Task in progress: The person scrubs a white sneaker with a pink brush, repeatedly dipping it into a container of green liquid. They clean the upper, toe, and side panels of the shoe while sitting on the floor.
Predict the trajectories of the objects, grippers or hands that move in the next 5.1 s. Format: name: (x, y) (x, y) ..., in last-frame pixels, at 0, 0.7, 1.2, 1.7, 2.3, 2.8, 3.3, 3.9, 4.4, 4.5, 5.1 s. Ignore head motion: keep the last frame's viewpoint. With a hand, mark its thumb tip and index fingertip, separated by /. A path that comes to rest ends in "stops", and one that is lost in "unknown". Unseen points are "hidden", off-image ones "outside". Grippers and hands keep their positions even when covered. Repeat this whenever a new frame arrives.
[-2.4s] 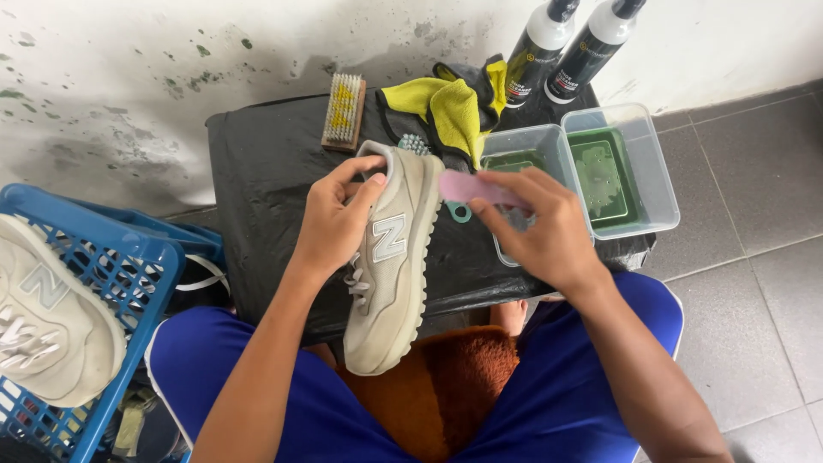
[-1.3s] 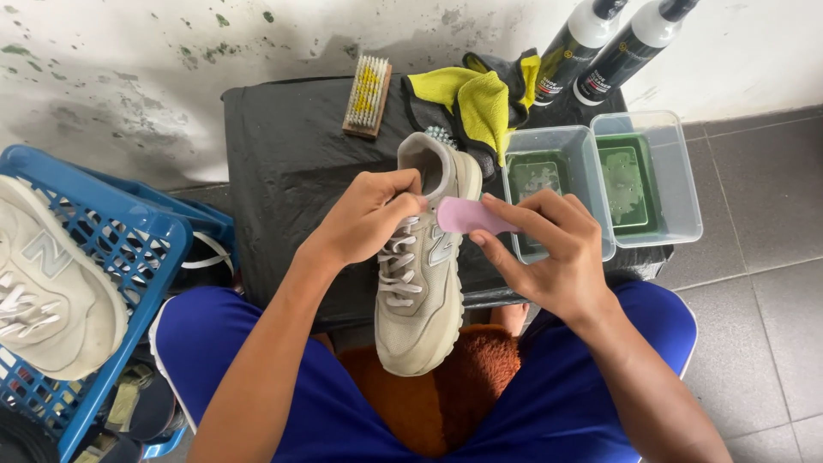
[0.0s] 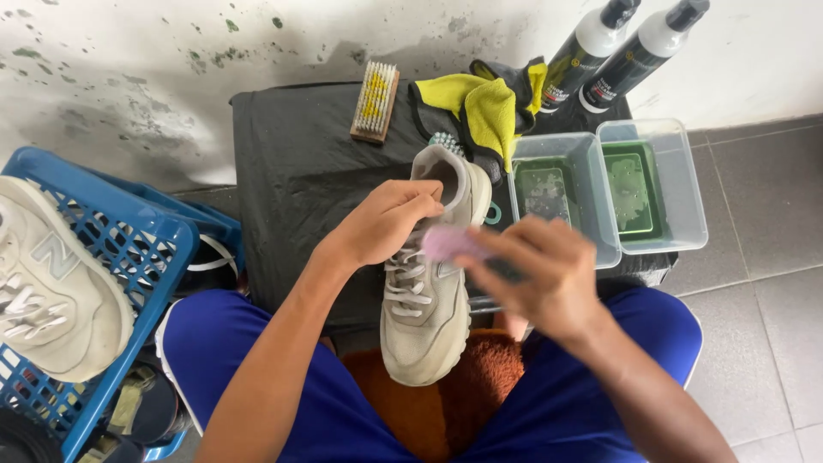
white sneaker: (431, 266) (433, 267) (432, 265) (436, 266) (432, 268) (426, 263) (419, 259) (421, 259) (422, 249) stops
pink brush: (463, 247) (470, 237) (475, 225) (458, 258) (459, 257) (448, 273) (457, 259) (559, 182) (531, 201) (485, 246) (450, 293)
left hand: (436, 204)/(410, 219) (438, 203)/(413, 219) (436, 201)/(418, 222) (441, 204)/(416, 221) (440, 205)/(414, 223) (441, 204)/(420, 220) (446, 204)/(431, 218) (448, 208)/(435, 218) (447, 196)/(432, 206) stops
right hand: (466, 261)/(478, 232) (471, 251)/(482, 223) (475, 242)/(490, 213) (459, 274)/(469, 242) (463, 271)/(470, 240) (452, 285)/(458, 255) (460, 275)/(469, 244) (541, 199)/(555, 173) (542, 203)/(554, 177) (492, 255)/(492, 221) (454, 294)/(454, 270)

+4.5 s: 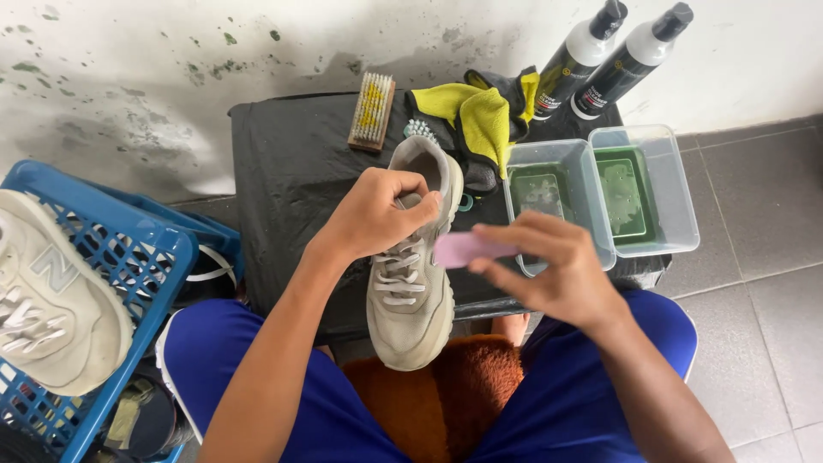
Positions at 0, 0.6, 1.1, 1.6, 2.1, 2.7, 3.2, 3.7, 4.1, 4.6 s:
pink brush: (475, 248) (442, 294) (447, 249) (551, 187) (450, 262) (442, 259) (428, 301) (448, 249) (435, 274) (451, 237)
right hand: (482, 256)/(481, 224) (446, 295)/(445, 271) (452, 274)/(453, 247) (541, 192)/(562, 179) (457, 282)/(452, 248) (445, 284)/(444, 258) (435, 301)/(430, 276) (450, 275)/(452, 248) (440, 284)/(441, 256) (455, 262)/(455, 231)

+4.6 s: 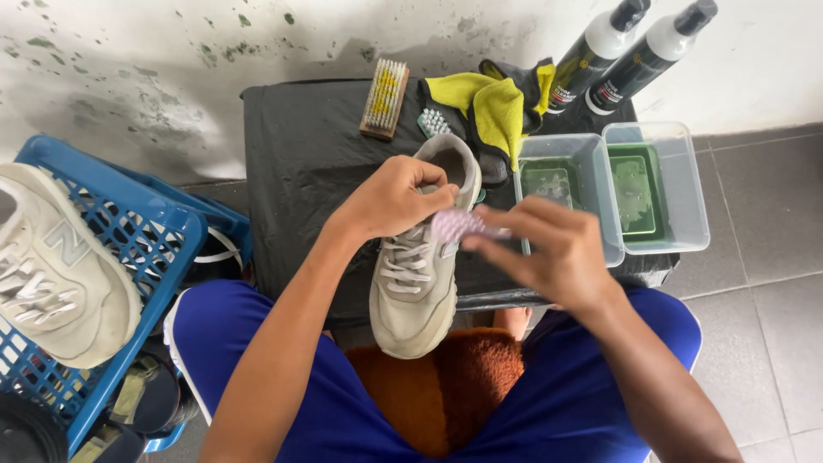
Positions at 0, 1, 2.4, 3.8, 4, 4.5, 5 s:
pink brush: (469, 228) (484, 209) (492, 203) (459, 253) (470, 239) (474, 239) (564, 177)
left hand: (455, 194)/(439, 212) (447, 184)/(436, 210) (453, 168)/(443, 204) (454, 171)/(435, 203) (453, 170)/(437, 201) (453, 170)/(442, 201) (444, 162)/(418, 200)
right hand: (471, 253)/(474, 222) (477, 234)/(489, 201) (481, 231)/(495, 198) (468, 264)/(473, 231) (472, 256)/(478, 227) (471, 270)/(471, 237) (552, 184)/(570, 164)

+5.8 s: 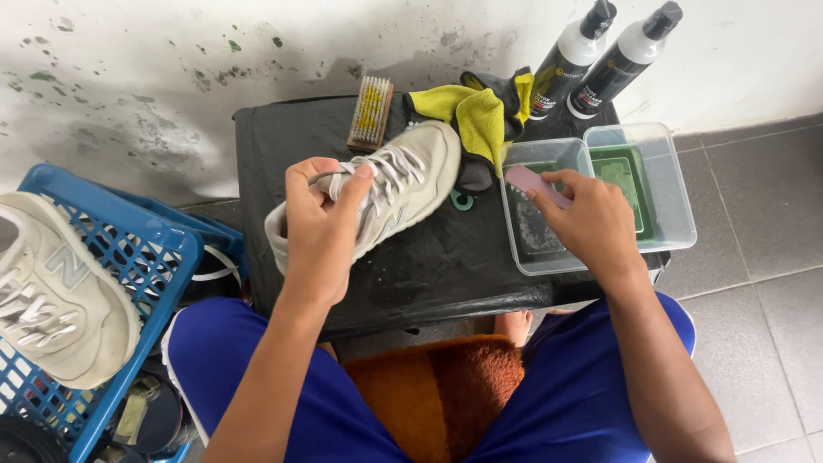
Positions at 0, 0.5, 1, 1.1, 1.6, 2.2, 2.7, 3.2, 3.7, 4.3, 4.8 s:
white sneaker: (373, 199) (380, 190) (388, 184) (392, 184) (399, 181) (397, 186) stops
pink brush: (538, 188) (541, 186) (541, 184) (540, 188) (533, 185) (464, 192) (458, 198) (468, 193) (462, 199) (460, 203) (441, 220)
left hand: (360, 172)/(336, 163) (406, 225)/(376, 178) (393, 209)/(384, 165) (393, 208)/(383, 165) (402, 198)/(415, 168) (390, 198)/(409, 164) (387, 194)/(408, 162) (385, 193)/(410, 161) (374, 190)/(406, 160) (374, 188)/(408, 162) (367, 181)/(406, 160)
right hand: (530, 194)/(546, 178) (533, 192)/(549, 173) (531, 189)/(549, 172) (531, 193)/(550, 176) (521, 197)/(537, 178) (460, 196)/(470, 169) (452, 203)/(467, 178) (457, 207)/(470, 186) (453, 210)/(463, 188) (452, 215)/(464, 193) (442, 226)/(450, 202)

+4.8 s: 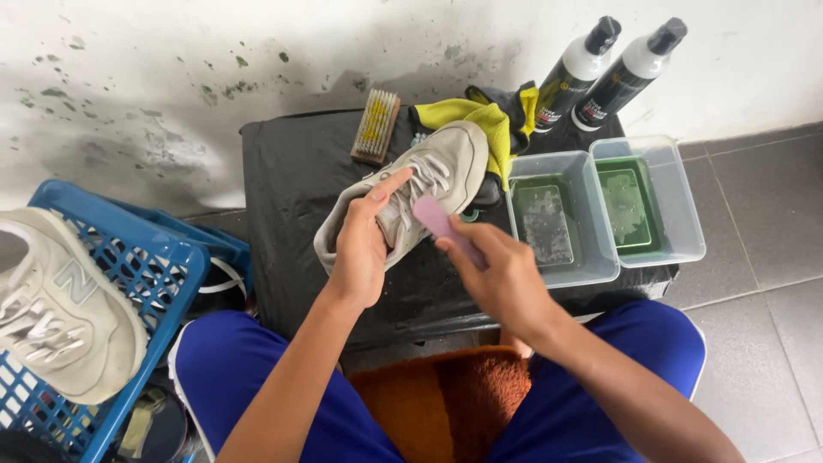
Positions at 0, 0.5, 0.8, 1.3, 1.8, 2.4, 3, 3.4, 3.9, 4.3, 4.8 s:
white sneaker: (406, 198) (406, 195) (407, 195) (405, 199) (402, 207) (411, 211) (419, 216) stops
pink brush: (447, 230) (439, 248) (433, 248) (508, 197) (545, 203) (451, 245) (447, 257) (450, 255) (440, 265) (424, 277) (431, 261)
left hand: (374, 192)/(412, 170) (369, 187)/(410, 168) (370, 184)/(409, 167) (399, 197)/(414, 175) (393, 208)/(395, 175) (351, 193)/(400, 172) (345, 193)/(405, 177) (340, 197)/(403, 180) (337, 182)/(405, 176) (320, 166)/(400, 170) (324, 163)/(403, 170)
right hand: (449, 237)/(457, 212) (437, 264)/(446, 239) (432, 264)/(443, 235) (502, 204)/(517, 183) (539, 204)/(555, 194) (446, 261)/(454, 227) (444, 274)/(450, 240) (450, 271)/(456, 239) (441, 284)/(446, 248) (426, 298)/(427, 264) (431, 282)/(439, 243)

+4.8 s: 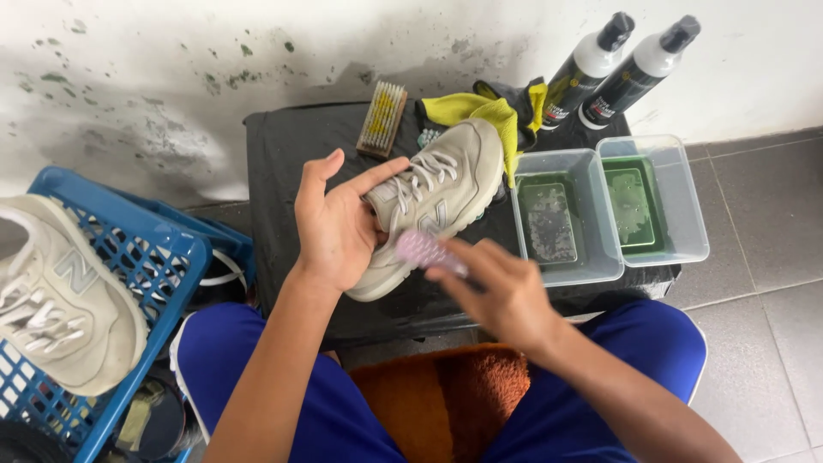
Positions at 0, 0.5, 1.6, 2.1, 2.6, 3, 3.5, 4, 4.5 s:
white sneaker: (423, 208) (424, 211) (429, 220) (432, 227) (431, 228) (429, 226) stops
pink brush: (435, 256) (465, 230) (548, 194) (522, 216) (481, 254) (509, 225) (477, 257) (483, 250) (514, 223)
left hand: (329, 154)/(408, 164) (328, 153)/(410, 164) (333, 157)/(425, 182) (308, 155)/(420, 181) (299, 145)/(420, 178) (296, 138)/(418, 171) (303, 136)/(418, 171) stops
right hand: (434, 277)/(444, 237) (458, 248)/(466, 217) (538, 197)/(555, 181) (512, 227)/(524, 198) (480, 273)/(485, 237) (503, 239)/(514, 204) (476, 275)/(479, 242) (482, 267)/(485, 236) (509, 237)/(519, 205)

